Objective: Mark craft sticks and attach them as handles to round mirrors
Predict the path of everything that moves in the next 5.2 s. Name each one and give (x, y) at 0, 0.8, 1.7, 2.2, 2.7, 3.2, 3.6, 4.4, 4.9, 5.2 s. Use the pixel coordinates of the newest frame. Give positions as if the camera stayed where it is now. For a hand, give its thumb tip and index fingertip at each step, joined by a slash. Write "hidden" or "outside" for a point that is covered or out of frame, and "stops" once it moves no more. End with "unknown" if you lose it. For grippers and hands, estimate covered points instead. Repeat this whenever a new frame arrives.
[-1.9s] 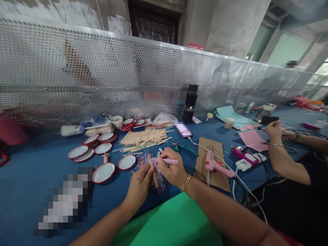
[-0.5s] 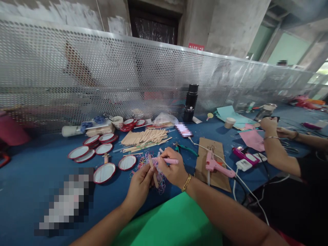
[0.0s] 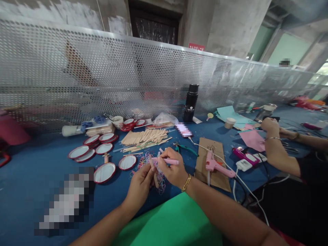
wooden craft stick: (154, 173) (155, 175) (155, 173) (154, 172) (154, 173) (154, 173) (154, 173) (151, 170) (142, 164) (140, 158)
pink marker: (167, 161) (165, 162) (167, 161) (166, 161) (167, 161) (167, 160) (167, 160) (169, 151) (161, 156) (161, 157)
left hand: (158, 166)/(156, 176) (159, 166)/(157, 177) (158, 166)/(157, 177) (159, 166)/(156, 177) (159, 166)/(157, 177) (158, 167)/(156, 178) (159, 166)/(156, 177) (154, 165)/(154, 176) (147, 161)/(149, 169) (147, 161)/(149, 163)
right hand: (159, 158)/(161, 163) (158, 158)/(160, 164) (159, 157)/(161, 162) (159, 157)/(160, 162) (159, 157)/(160, 163) (159, 157)/(161, 162) (159, 157)/(161, 162) (163, 149)/(161, 151) (162, 157)/(157, 154) (162, 158)/(155, 155)

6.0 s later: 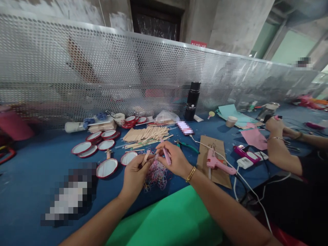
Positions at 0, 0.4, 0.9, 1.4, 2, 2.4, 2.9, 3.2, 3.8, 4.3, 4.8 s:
wooden craft stick: (146, 157) (144, 156) (136, 153) (137, 153) (136, 152) (136, 152) (137, 148) (138, 151) (142, 152) (137, 154) (141, 154)
pink marker: (166, 154) (165, 156) (171, 156) (162, 159) (158, 158) (158, 160) (171, 148) (166, 153) (167, 158) stops
left hand: (154, 159)/(155, 158) (156, 158)/(152, 163) (146, 151)/(145, 158) (146, 152)/(146, 157) (147, 151)/(146, 155) (148, 153)/(146, 158) (144, 148)/(147, 149) (146, 152)/(149, 153) (149, 154)/(152, 155) (149, 153)/(147, 149) (149, 154)/(151, 156)
right hand: (157, 159)/(156, 152) (155, 161)/(155, 150) (161, 155)/(155, 152) (157, 160)/(157, 159) (154, 161)/(151, 160) (153, 163)/(151, 162) (165, 149)/(161, 149) (167, 156)/(163, 155) (168, 151)/(172, 155) (167, 150)/(169, 152) (166, 145)/(160, 142)

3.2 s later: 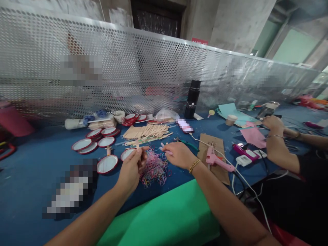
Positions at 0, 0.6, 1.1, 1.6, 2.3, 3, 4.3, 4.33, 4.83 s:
wooden craft stick: (138, 148) (141, 149) (137, 151) (140, 151) (147, 155) (153, 160) hidden hidden hidden
peach marker: hidden hidden (164, 145) (168, 141) (164, 151) (170, 142) (180, 130) (180, 130) (176, 132)
left hand: (145, 149)/(148, 150) (148, 151)/(151, 153) (148, 150)/(147, 146) (149, 151)/(151, 153) (160, 160)/(163, 167) (159, 160)/(160, 169) (152, 146)/(153, 146) (152, 147)/(152, 146) (152, 136)/(147, 138)
right hand: (166, 153)/(163, 152) (167, 149)/(171, 152) (166, 148)/(168, 150) (165, 143)/(160, 140) (153, 156)/(160, 149) (165, 147)/(166, 140) (181, 132)/(180, 133) (181, 132)/(180, 133) (177, 134)/(176, 135)

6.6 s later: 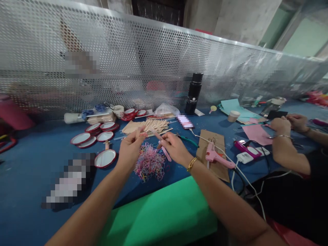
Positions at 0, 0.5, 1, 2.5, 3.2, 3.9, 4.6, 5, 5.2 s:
peach marker: (161, 138) (169, 144) (166, 151) stops
yellow marker: (177, 148) (177, 148) (177, 148) (170, 153) (165, 156) (160, 157) (148, 135) (157, 141) (153, 142)
left hand: (148, 133)/(147, 132) (141, 137)/(142, 136) (142, 139)/(142, 133) (143, 144)/(144, 142) (144, 143)/(145, 142) (146, 143)/(146, 141) (146, 133)/(141, 142) (123, 122)/(119, 135) (153, 133)/(150, 143)
right hand: (162, 140)/(161, 141) (176, 143)/(176, 146) (172, 144)/(177, 146) (171, 146)/(175, 146) (168, 150)/(171, 148) (164, 147)/(167, 151) (155, 142)/(149, 133) (164, 134)/(157, 134) (153, 143)/(154, 137)

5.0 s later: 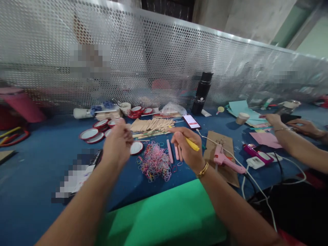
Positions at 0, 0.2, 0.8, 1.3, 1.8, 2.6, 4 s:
wooden craft stick: hidden hidden (144, 135) (145, 139) (153, 138) (167, 146) (165, 146)
yellow marker: (189, 141) (175, 142) (175, 142) (182, 142) (180, 140) stops
left hand: (132, 119)/(127, 132) (162, 132)/(158, 142) (149, 133)/(151, 134) (147, 132)/(150, 132) (159, 135)/(160, 136) (174, 146)/(170, 154) (172, 144)/(170, 153)
right hand: (174, 133)/(166, 133) (161, 142)/(162, 136) (174, 141)/(170, 137) (178, 144)/(180, 137) (173, 141)/(176, 135) (166, 141)/(172, 134) (175, 137)/(175, 142)

